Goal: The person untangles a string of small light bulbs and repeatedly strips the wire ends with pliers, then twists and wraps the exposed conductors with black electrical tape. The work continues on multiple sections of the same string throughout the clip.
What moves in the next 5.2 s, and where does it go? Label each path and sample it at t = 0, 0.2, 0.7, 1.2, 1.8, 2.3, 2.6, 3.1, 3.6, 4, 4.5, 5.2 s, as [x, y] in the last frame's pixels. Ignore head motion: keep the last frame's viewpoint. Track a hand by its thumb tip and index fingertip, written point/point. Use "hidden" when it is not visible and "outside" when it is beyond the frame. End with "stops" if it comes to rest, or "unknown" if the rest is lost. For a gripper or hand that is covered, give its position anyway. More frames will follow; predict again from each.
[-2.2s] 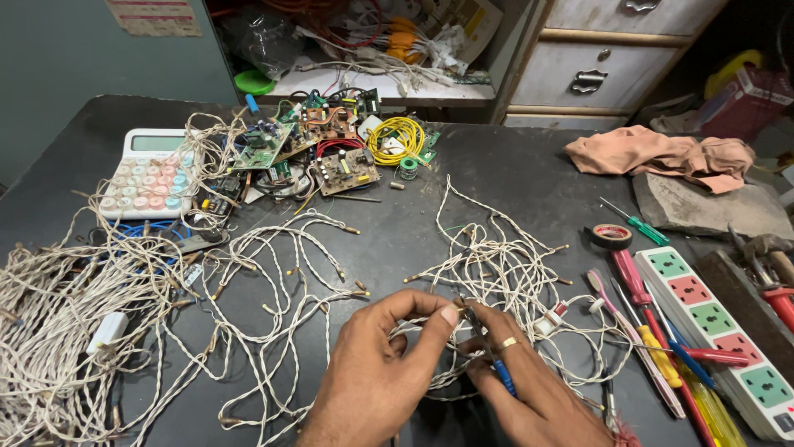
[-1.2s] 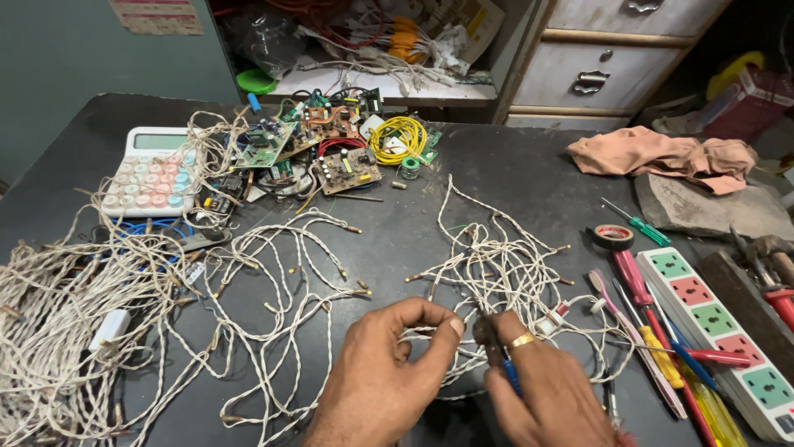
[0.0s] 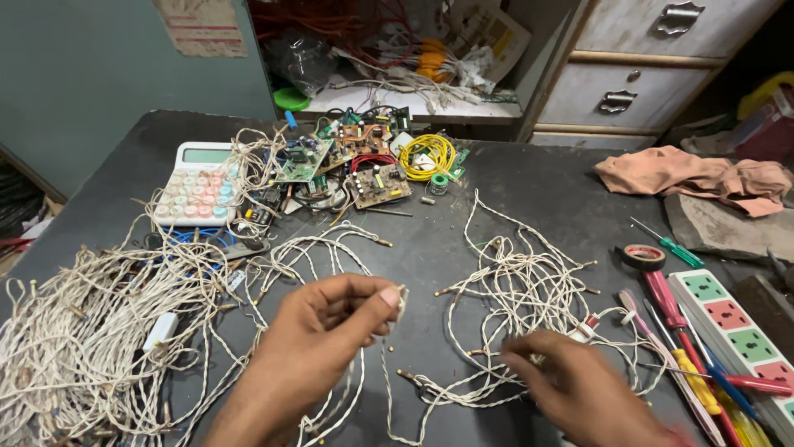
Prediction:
tangled white string of small lights: [524, 298] [523, 287] [517, 292] [513, 291] [545, 283] [534, 286] [546, 286] [540, 285] stops
left hand: [392, 302]/[399, 301] [401, 315]/[408, 317] [379, 312]/[383, 316] [438, 334]/[438, 331] [538, 379]/[512, 328] [550, 380]/[544, 352] [508, 353]/[505, 349] [497, 325]/[498, 319] [508, 338]/[512, 335] [502, 339]/[497, 338] [496, 327]/[495, 328] [507, 338]/[500, 331]
right hand: [509, 364]/[506, 351] [429, 304]/[420, 292] [403, 304]/[397, 290] [533, 331]/[515, 328] [576, 349]/[546, 334] [568, 358]/[532, 344] [570, 344]/[542, 336] [570, 346]/[545, 334] [531, 357]/[529, 345] [533, 366]/[536, 350] [587, 339]/[545, 315] [564, 338]/[541, 332]

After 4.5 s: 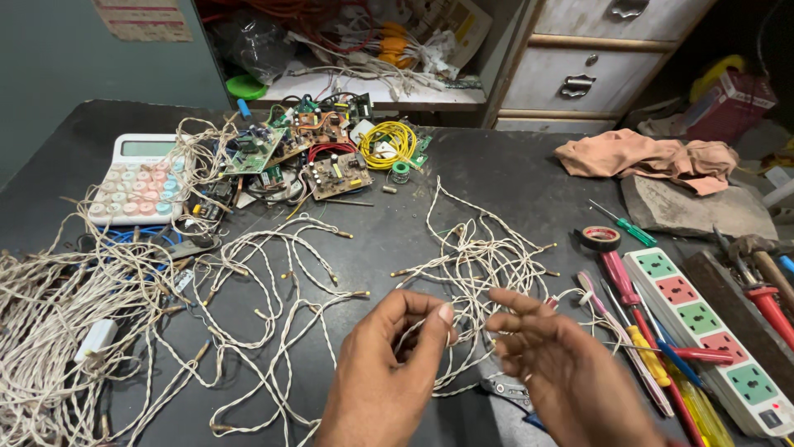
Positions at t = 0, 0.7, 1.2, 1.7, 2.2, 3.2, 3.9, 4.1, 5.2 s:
left hand: [444, 314]/[445, 315] [452, 325]/[448, 318] [468, 337]/[470, 324] [468, 341]/[469, 327] [464, 340]/[466, 325] [462, 335]/[471, 315] [465, 342]/[464, 335] [468, 341]/[471, 325] [457, 327]/[454, 322]
right hand: [537, 320]/[498, 299] [515, 321]/[494, 316] [519, 336]/[499, 325] [523, 332]/[501, 317] [523, 334]/[500, 314] [506, 340]/[495, 306] [506, 342]/[522, 296] [497, 350]/[516, 305] [489, 342]/[485, 328]

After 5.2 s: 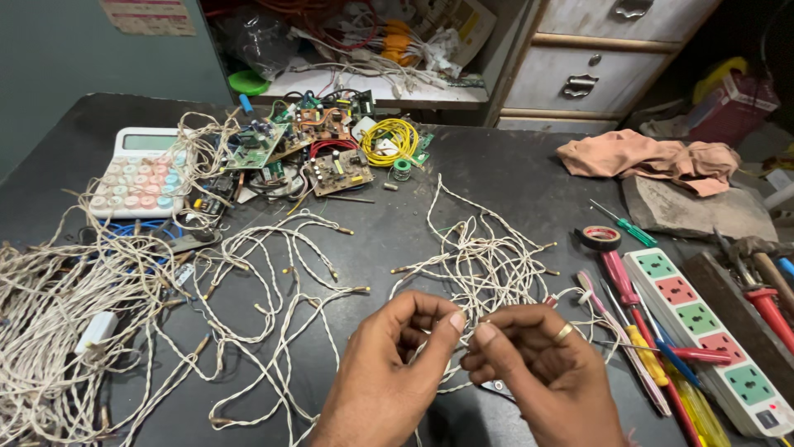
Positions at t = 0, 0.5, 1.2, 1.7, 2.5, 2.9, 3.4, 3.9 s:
blue-handled wire stripping pliers: [499, 389] [499, 389] [540, 367] [498, 354] [484, 356] [475, 357] [476, 348] [469, 343]
left hand: [458, 322]/[455, 318] [457, 331]/[455, 325] [449, 321]/[442, 311] [449, 323]/[455, 316] [446, 322]/[451, 321] [446, 323]/[446, 325] [442, 317]/[443, 325] [438, 317]/[432, 317]
right hand: [489, 338]/[485, 325] [507, 341]/[501, 333] [571, 405]/[537, 349] [486, 361]/[481, 308] [477, 366]/[481, 318] [468, 363]/[475, 318] [462, 349]/[475, 335] [464, 339]/[472, 337]

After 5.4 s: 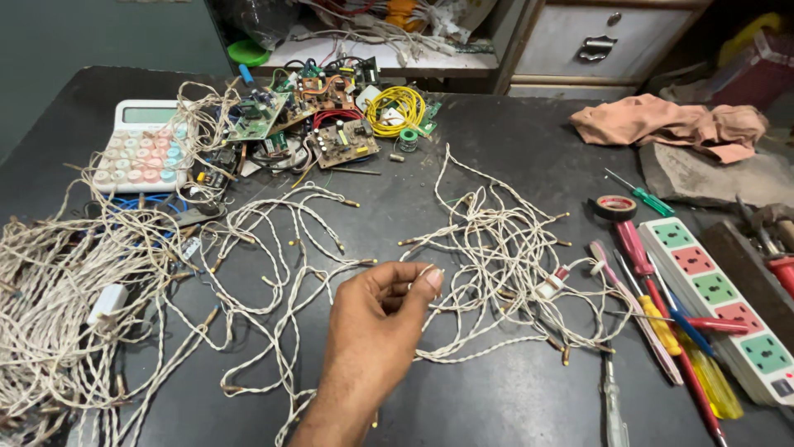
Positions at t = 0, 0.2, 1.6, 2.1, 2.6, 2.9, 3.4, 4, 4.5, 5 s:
blue-handled wire stripping pliers: hidden hidden hidden hidden hidden hidden [550, 366] [499, 266] [507, 250] [516, 257]
tangled white string of small lights: [499, 251] [500, 248] [514, 280] [508, 238] [497, 258] [513, 252] [495, 263] [484, 231] stops
left hand: [434, 279]/[432, 282] [428, 270]/[428, 270] [458, 276]/[450, 271] [475, 240]/[464, 241] [449, 256]/[444, 257] [461, 252]/[449, 247] [455, 259]/[440, 255] [448, 236]/[445, 244] [458, 255]/[458, 262] [458, 267]/[452, 270]
right hand: [505, 390]/[516, 411] [625, 342]/[624, 355] unknown

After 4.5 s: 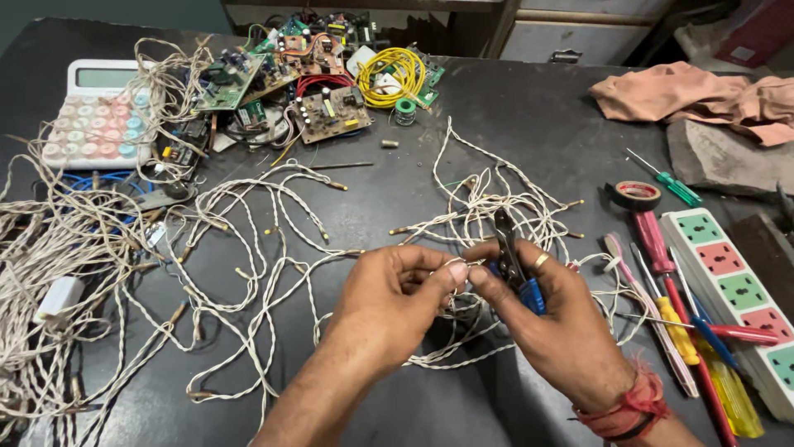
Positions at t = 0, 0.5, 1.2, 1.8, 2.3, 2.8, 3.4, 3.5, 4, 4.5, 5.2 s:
blue-handled wire stripping pliers: [517, 272] [525, 284] [526, 281] [486, 307] [487, 306] [491, 316] [500, 320] [495, 319] [489, 311] [490, 315] [501, 319]
left hand: [457, 273]/[456, 279] [457, 289]/[450, 287] [452, 281]/[454, 283] [449, 273]/[453, 274] [453, 276]/[458, 280] [449, 276]/[444, 274] [448, 276]/[444, 271] [447, 279]/[439, 273] [448, 281]/[448, 285] [446, 278]/[446, 287] [454, 279]/[448, 292]
right hand: [475, 279]/[470, 262] [480, 289]/[475, 275] [489, 281]/[493, 273] [477, 312]/[476, 255] [476, 308]/[482, 267] [464, 297]/[480, 286] [468, 291]/[480, 285] [467, 297]/[479, 294] [467, 304]/[487, 278] [468, 304]/[487, 287] [477, 296]/[488, 285]

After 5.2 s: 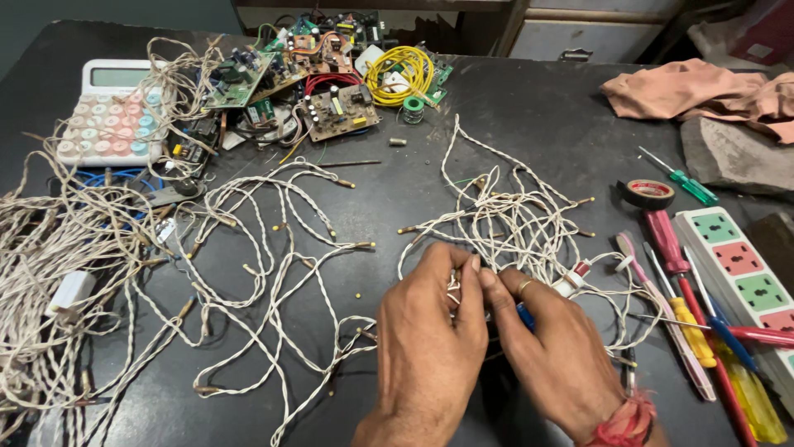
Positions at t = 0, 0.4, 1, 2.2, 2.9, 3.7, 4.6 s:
blue-handled wire stripping pliers: [521, 310] [591, 260] [618, 284] stops
left hand: [472, 270]/[465, 283] [489, 260]/[479, 263] [416, 257]/[455, 282] [458, 274]/[453, 264] [457, 281]/[464, 276] [466, 282]/[456, 279] [464, 302]/[446, 299]
right hand: [494, 289]/[504, 280] [571, 202]/[546, 247] [523, 302]/[526, 273] [481, 292]/[480, 286] [481, 288]/[474, 283] [484, 294]/[477, 290] [487, 315]/[476, 289]

